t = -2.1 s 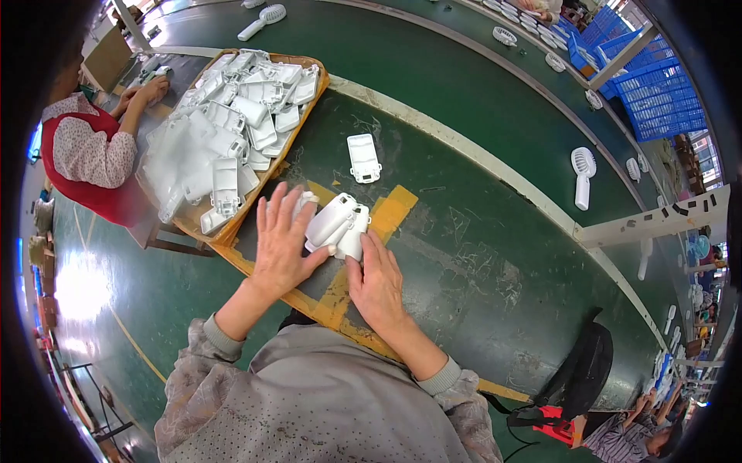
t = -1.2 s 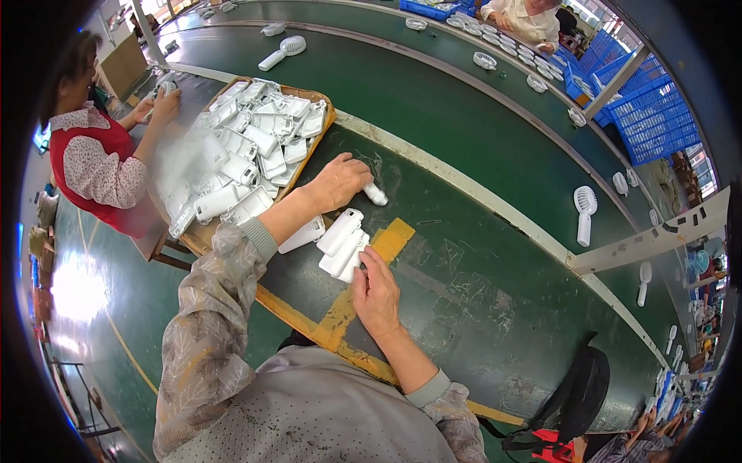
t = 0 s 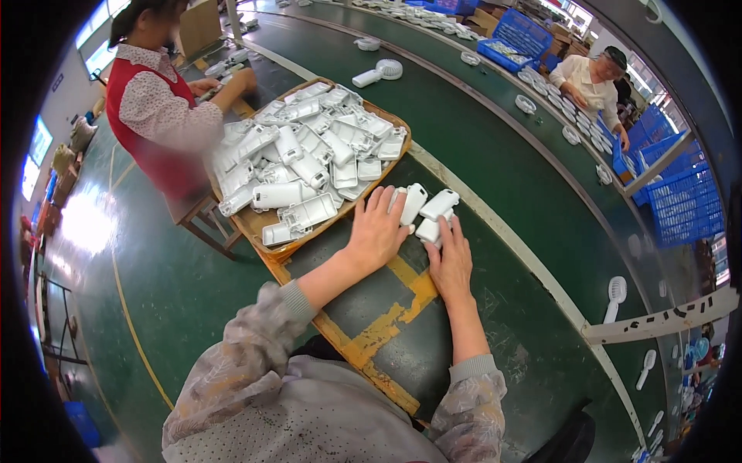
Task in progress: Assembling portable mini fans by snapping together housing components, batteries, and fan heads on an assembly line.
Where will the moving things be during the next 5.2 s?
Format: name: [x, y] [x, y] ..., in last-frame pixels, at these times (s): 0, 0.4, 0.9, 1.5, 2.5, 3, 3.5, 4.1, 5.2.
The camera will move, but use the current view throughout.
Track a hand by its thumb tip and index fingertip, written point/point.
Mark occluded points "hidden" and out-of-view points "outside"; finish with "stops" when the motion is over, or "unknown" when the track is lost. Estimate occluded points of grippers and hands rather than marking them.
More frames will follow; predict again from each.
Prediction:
bunch of white handle covers: hidden [281, 146] [294, 127] [295, 143] [277, 151] [308, 167] [310, 164] [414, 224] [401, 238]
left hand: [397, 227]/[394, 194] [307, 208]/[306, 200] [280, 129]/[281, 118] [289, 160]/[291, 137] [269, 166]/[288, 138] [293, 180]/[316, 160] [296, 181]/[307, 155] [412, 246]/[404, 200] [322, 216]/[313, 179]
right hand: [427, 246]/[440, 221] [377, 280]/[379, 267] [383, 276]/[381, 269] [384, 276]/[383, 268] [383, 276]/[382, 269] [385, 276]/[383, 268] [383, 276]/[382, 268] [421, 270]/[435, 255] [416, 272]/[428, 259]

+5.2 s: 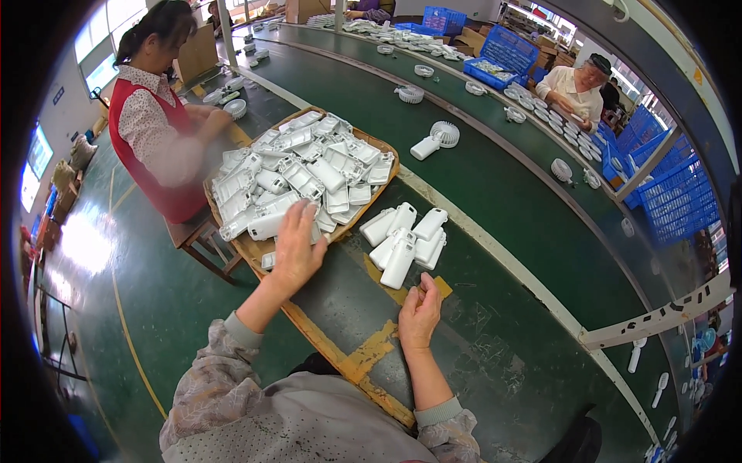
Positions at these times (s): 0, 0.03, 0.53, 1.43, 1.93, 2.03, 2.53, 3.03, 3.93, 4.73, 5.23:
white plastic handle cover: hidden hidden [268, 226] [360, 280] [380, 345] [381, 347] [405, 352] [422, 365] [389, 334] [400, 352] [393, 320]
white plastic handle cover: hidden hidden hidden hidden hidden hidden hidden hidden [455, 337] [439, 352] [451, 352]
white plastic handle cover: hidden hidden hidden hidden [403, 315] [405, 317] [437, 326] [463, 341] [476, 329] stops
left hand: [322, 239]/[313, 205] [315, 238]/[306, 203] [279, 241]/[277, 203] [334, 269]/[329, 249] [380, 323]/[382, 313] [383, 325]/[386, 313] [418, 330]/[423, 319] [440, 336]/[449, 327] [400, 344]/[394, 309] [417, 345]/[416, 336] [404, 321]/[397, 292]
right hand: [413, 291]/[424, 278] [413, 291]/[424, 278] [417, 291]/[427, 277] [433, 276]/[438, 261] [401, 317]/[399, 303] [401, 320]/[401, 303] [418, 339]/[437, 311] [445, 348]/[458, 332] [441, 360]/[455, 347] [433, 361]/[434, 357] [448, 359]/[447, 356]

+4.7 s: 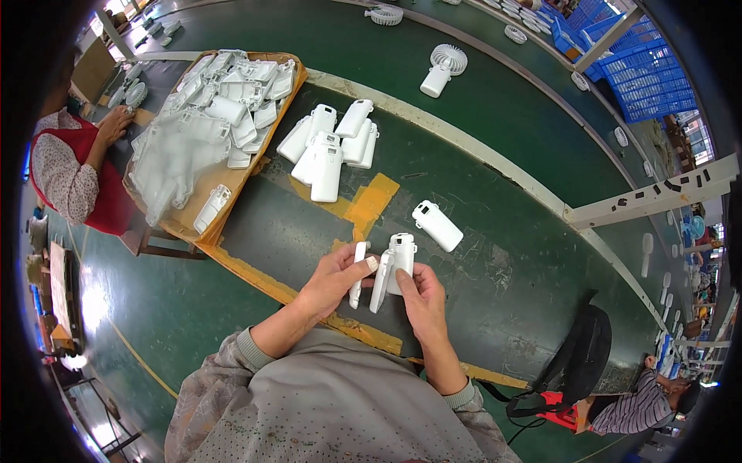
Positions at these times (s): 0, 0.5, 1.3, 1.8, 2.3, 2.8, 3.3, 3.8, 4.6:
white plastic handle cover: [358, 273] [337, 239] [338, 246] [349, 245] [371, 263] [365, 261] [378, 258] [383, 228] [355, 183]
white plastic handle cover: [380, 281] [379, 265] [379, 265] [394, 260] [390, 254] [375, 257] [389, 255] [387, 224] [360, 183]
white plastic handle cover: [401, 262] [416, 257] [424, 260] [424, 260] [424, 260] [424, 260] [410, 259] [387, 224] [365, 186]
left hand: [372, 260]/[373, 249] [349, 237]/[332, 206] [311, 265]/[339, 249] [331, 262]/[338, 249] [359, 259]/[368, 254] [382, 277]/[376, 259] [394, 277]/[374, 263] [390, 249]/[370, 222] [363, 198]/[358, 168]
right hand: [399, 272]/[400, 268] [417, 266]/[415, 262] [428, 271]/[449, 253] [385, 274]/[398, 251] [402, 265]/[389, 246] [380, 291]/[385, 256] [405, 278]/[427, 259] [384, 260]/[395, 237] [433, 221]/[452, 204]

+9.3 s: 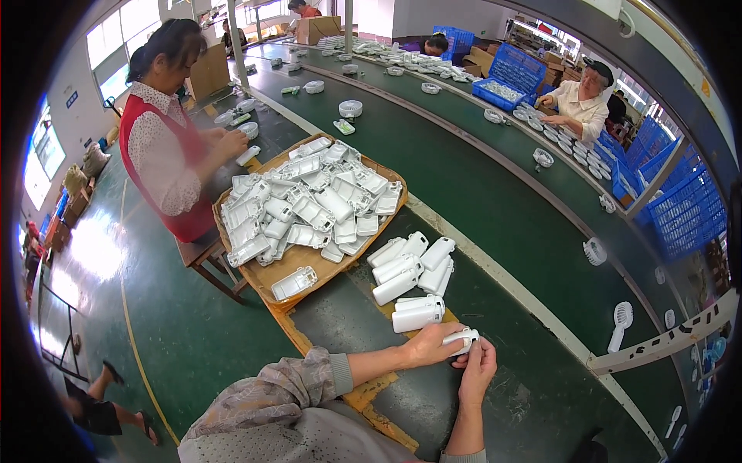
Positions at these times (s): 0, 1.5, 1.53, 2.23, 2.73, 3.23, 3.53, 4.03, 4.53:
white plastic handle cover: [460, 340] [412, 283] stops
round white fan head: [350, 108] [350, 108] [350, 108] [350, 108] [350, 108] [350, 108] [441, 148] [586, 320] [535, 365]
fan handle housing with green battery: [344, 126] [344, 126] [344, 126] [344, 126] [344, 126] [379, 143] [435, 167] [531, 310] [494, 429]
left hand: [462, 342]/[462, 329] [409, 303]/[410, 271] [410, 305]/[410, 272] [362, 325]/[362, 299] [404, 183]/[399, 158] [367, 153]/[363, 145] [410, 163]/[404, 163] [442, 257]/[443, 254] [420, 416]/[431, 408]
right hand: [477, 343]/[473, 338] [479, 341]/[477, 335] [479, 341]/[477, 335] [481, 339]/[479, 334] [477, 343]/[474, 338] [458, 352]/[458, 343] [462, 345]/[462, 338] [467, 332]/[457, 327] [455, 389]/[446, 378]

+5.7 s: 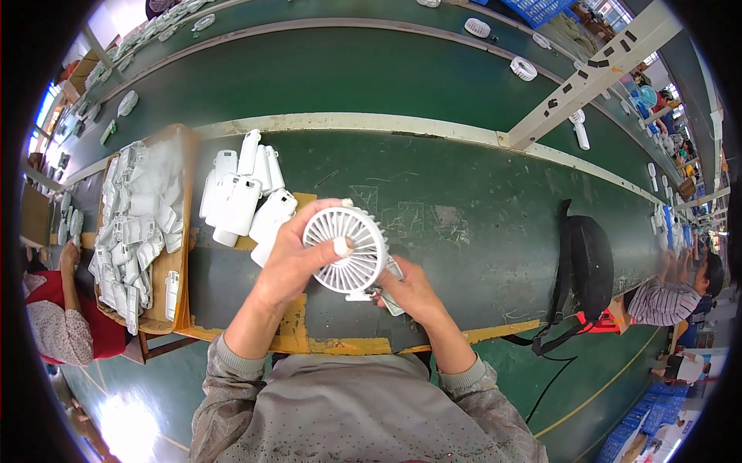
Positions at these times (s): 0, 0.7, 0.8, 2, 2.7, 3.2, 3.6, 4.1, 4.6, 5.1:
round white fan head: [344, 249] [335, 251] [333, 249] [361, 247] [379, 223] stops
fan handle housing with green battery: [391, 289] [408, 282] [410, 284] [377, 313] [389, 289] stops
left hand: [348, 243]/[344, 204] [339, 243]/[329, 213] [337, 241]/[326, 213] [371, 243]/[353, 212] [377, 273]/[367, 279] [364, 276]/[362, 274] [363, 272]/[364, 269] [363, 270]/[363, 268] [362, 281]/[379, 262] [364, 286]/[379, 267]
right hand: [374, 268]/[373, 275] [402, 264]/[394, 257] [406, 264]/[397, 256] [367, 292]/[362, 296] [384, 267]/[378, 269] [400, 252]/[375, 262] [396, 252]/[375, 260] [392, 259]/[373, 264] [391, 261]/[375, 263] [380, 282]/[372, 264]

